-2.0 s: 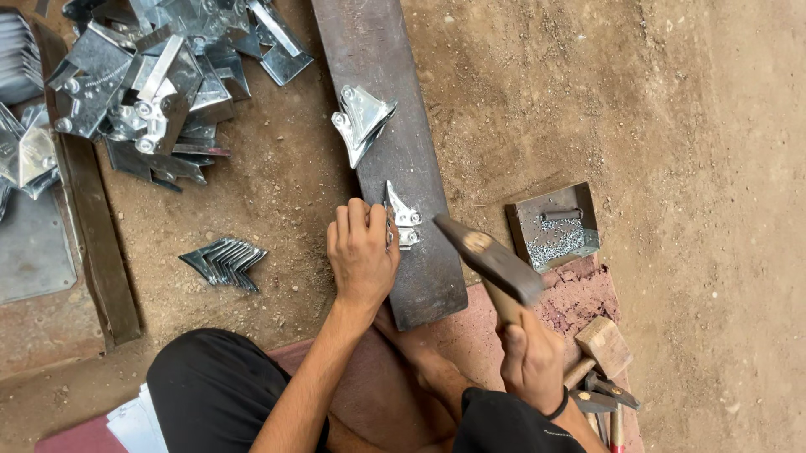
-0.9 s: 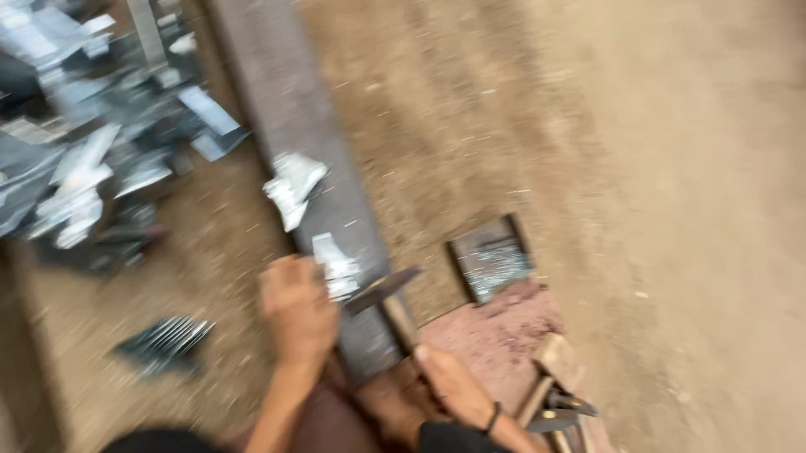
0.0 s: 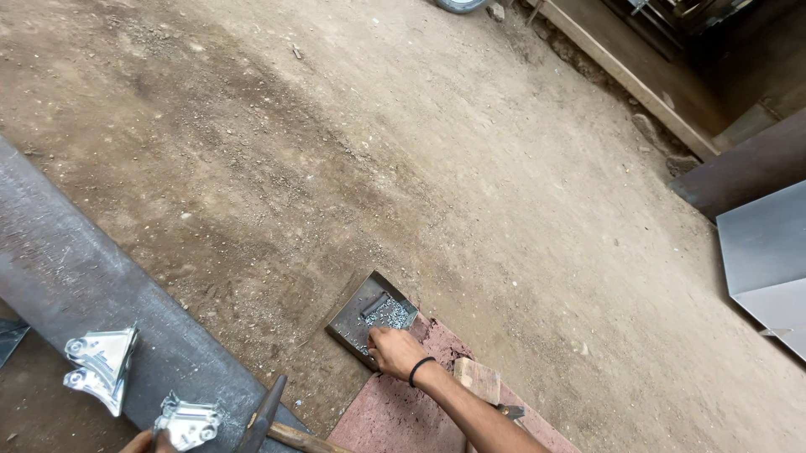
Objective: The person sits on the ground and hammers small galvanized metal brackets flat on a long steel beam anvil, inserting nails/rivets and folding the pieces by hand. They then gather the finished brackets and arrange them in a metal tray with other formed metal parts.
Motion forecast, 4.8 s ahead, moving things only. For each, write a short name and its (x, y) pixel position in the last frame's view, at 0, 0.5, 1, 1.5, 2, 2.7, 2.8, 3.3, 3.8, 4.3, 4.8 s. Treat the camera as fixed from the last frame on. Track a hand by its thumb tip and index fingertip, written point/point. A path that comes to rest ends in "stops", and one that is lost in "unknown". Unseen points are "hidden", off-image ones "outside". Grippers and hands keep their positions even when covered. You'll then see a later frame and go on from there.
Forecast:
wooden-handled hammer: (287, 435) (287, 435) (287, 435) (287, 435) (299, 448) (319, 389) (368, 393) (314, 389) (319, 416) stops
galvanized bracket pair: (186, 423) (177, 413) (161, 400) (164, 410) (154, 446) (218, 380) (223, 379) (223, 381) (206, 403) (210, 407) (212, 412)
left hand: (163, 411)/(148, 414) (169, 392)/(156, 402) (171, 435)/outside (157, 422)/(146, 436) outside (205, 403)/(200, 408) (210, 401)/(205, 406) (213, 400)/(207, 407) (200, 414)/(187, 430) (205, 410)/(190, 435) (206, 423)/(194, 437)
right hand: (375, 349)/(378, 346) (374, 349)/(372, 345) (307, 365)/(305, 356) (256, 427)/(256, 405) outside (360, 416)/(362, 418) (363, 413)/(367, 407) (355, 417)/(360, 419) (377, 338)/(381, 330) (382, 325)/(388, 321) (390, 326)/(392, 321)

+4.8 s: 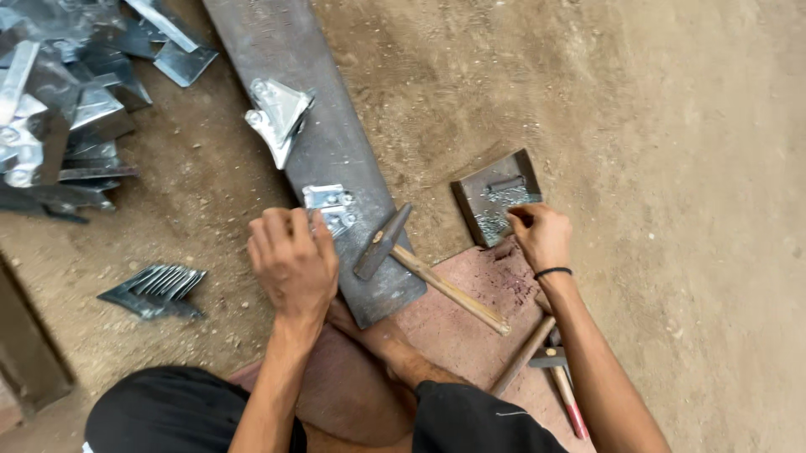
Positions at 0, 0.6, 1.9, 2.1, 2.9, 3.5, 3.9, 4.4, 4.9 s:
wooden-handled hammer: (419, 268) (419, 268) (454, 263) (419, 234) (611, 320) (394, 251) (393, 250) (391, 237) (390, 238)
galvanized bracket pair: (327, 208) (311, 206) (337, 206) (337, 205) (338, 201) (138, 241) (56, 268) (81, 268) (103, 268)
left hand: (320, 215)/(307, 222) (304, 212)/(299, 221) (328, 218)/(318, 222) (330, 217)/(319, 219) (328, 210)/(317, 213) (108, 240)/(88, 234) (57, 279)/(31, 264) (91, 268)/(72, 255) (77, 255)/(69, 251)
right hand: (509, 214)/(513, 210) (377, 205)/(368, 186) (451, 286)/(448, 288) (447, 284)/(447, 287) (513, 309)/(498, 289) (416, 286)/(423, 309) (412, 281)/(429, 304) (405, 266)/(424, 278) (401, 269)/(420, 276)

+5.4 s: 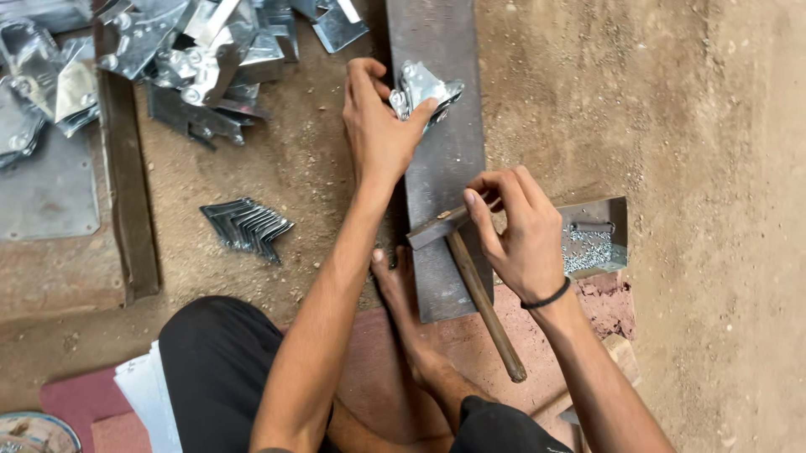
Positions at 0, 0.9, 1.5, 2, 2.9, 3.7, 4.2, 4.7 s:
stack of galvanized brackets: (426, 93) (454, 155) (441, 166) (440, 167) (443, 169) (446, 169) (444, 170) (444, 145)
left hand: (422, 101)/(384, 68) (430, 180)/(426, 134) (434, 171)/(436, 143) (437, 171)/(435, 151) (442, 170)/(443, 144) (444, 172)/(446, 151) (441, 173)/(441, 152) (435, 145)/(430, 126)
right hand: (471, 196)/(481, 188) (481, 165)/(473, 136) (441, 162)/(436, 155) (448, 157)/(437, 156) (456, 154)/(453, 153) (456, 160)/(454, 158) (473, 144)/(469, 140) (525, 141)/(519, 120)

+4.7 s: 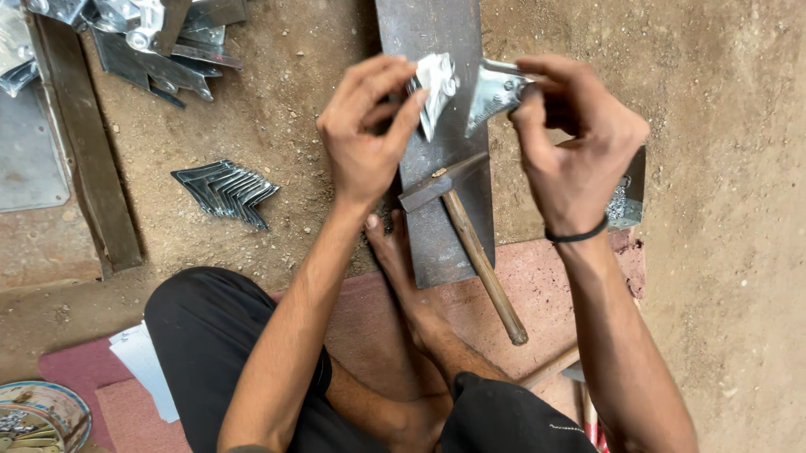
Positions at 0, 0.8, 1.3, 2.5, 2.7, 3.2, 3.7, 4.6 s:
stack of galvanized brackets: (433, 91) (426, 34) stops
galvanized corner bracket: (496, 93) (463, 135) (453, 127) stops
galvanized corner bracket: hidden hidden (457, 255) (449, 272) (452, 274) (457, 278) (466, 229) (463, 258)
galvanized corner bracket: hidden hidden (452, 253) (449, 269) (452, 272) (456, 276) (464, 228) (461, 259)
left hand: (422, 92)/(415, 68) (472, 186)/(456, 151) (469, 279)/(439, 196) (456, 280)/(427, 233) (457, 282)/(415, 242) (449, 271)/(412, 252) (466, 291)/(448, 218) (457, 281)/(458, 243)
right hand: (530, 81)/(523, 53) (499, 128)/(502, 95) (454, 230)/(462, 180) (446, 282)/(456, 225) (449, 282)/(460, 229) (480, 260)/(476, 231) (478, 249)/(481, 238) (472, 267)/(474, 254)

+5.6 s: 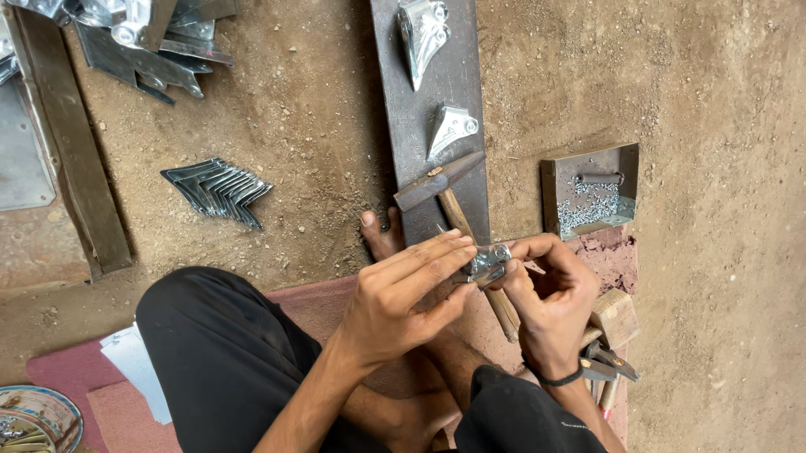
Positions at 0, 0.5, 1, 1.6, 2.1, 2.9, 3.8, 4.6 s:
galvanized corner bracket: (452, 128) (452, 128) (452, 128) (428, 116) (342, 106) (493, 138) (412, 152) (369, 153)
galvanized corner bracket: (491, 264) (523, 248) (515, 229) (487, 154) (413, 137) (427, 115) (415, 119) (355, 118)
galvanized corner bracket: (481, 263) (463, 155) (441, 29) (434, 30) stops
right hand: (504, 262)/(507, 257) (562, 252)/(557, 250) (546, 233)/(545, 230) (515, 160)/(514, 158) (454, 164)/(457, 155) (504, 154)/(525, 113) (562, 225)/(570, 217) (478, 159)/(483, 153)

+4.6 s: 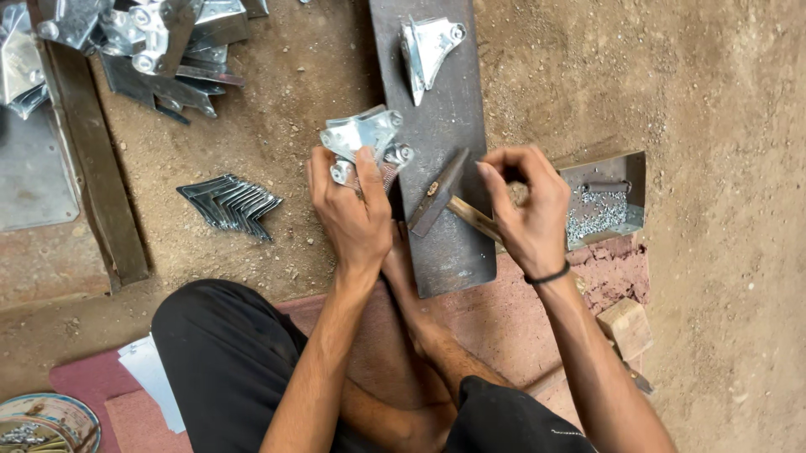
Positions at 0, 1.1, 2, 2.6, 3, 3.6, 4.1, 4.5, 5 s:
wooden-handled hammer: (476, 218) (559, 255) (503, 245) (691, 395) (475, 279) (475, 280) (475, 280) (535, 277) (525, 249)
galvanized corner bracket: (375, 165) (450, 190) (447, 192) (448, 194) (417, 178) (437, 191) (434, 198) stops
galvanized corner bracket: (361, 132) (448, 160) (452, 169) (450, 168) (408, 152) (436, 166) (430, 172) stops
left hand: (370, 155)/(374, 162) (434, 179)/(420, 183) (438, 201)/(425, 192) (431, 193)/(423, 192) (400, 171)/(390, 179) (422, 187)/(409, 194) (417, 190)/(404, 198) (422, 198)/(409, 200) (424, 205)/(409, 199)
right hand: (482, 169)/(487, 163) (553, 306)/(531, 315) (529, 309)/(527, 311) (570, 300)/(559, 305) (520, 263)/(504, 281) (501, 165)/(507, 159) (478, 249)/(495, 229) (537, 311)/(532, 310) (533, 291)/(529, 298)

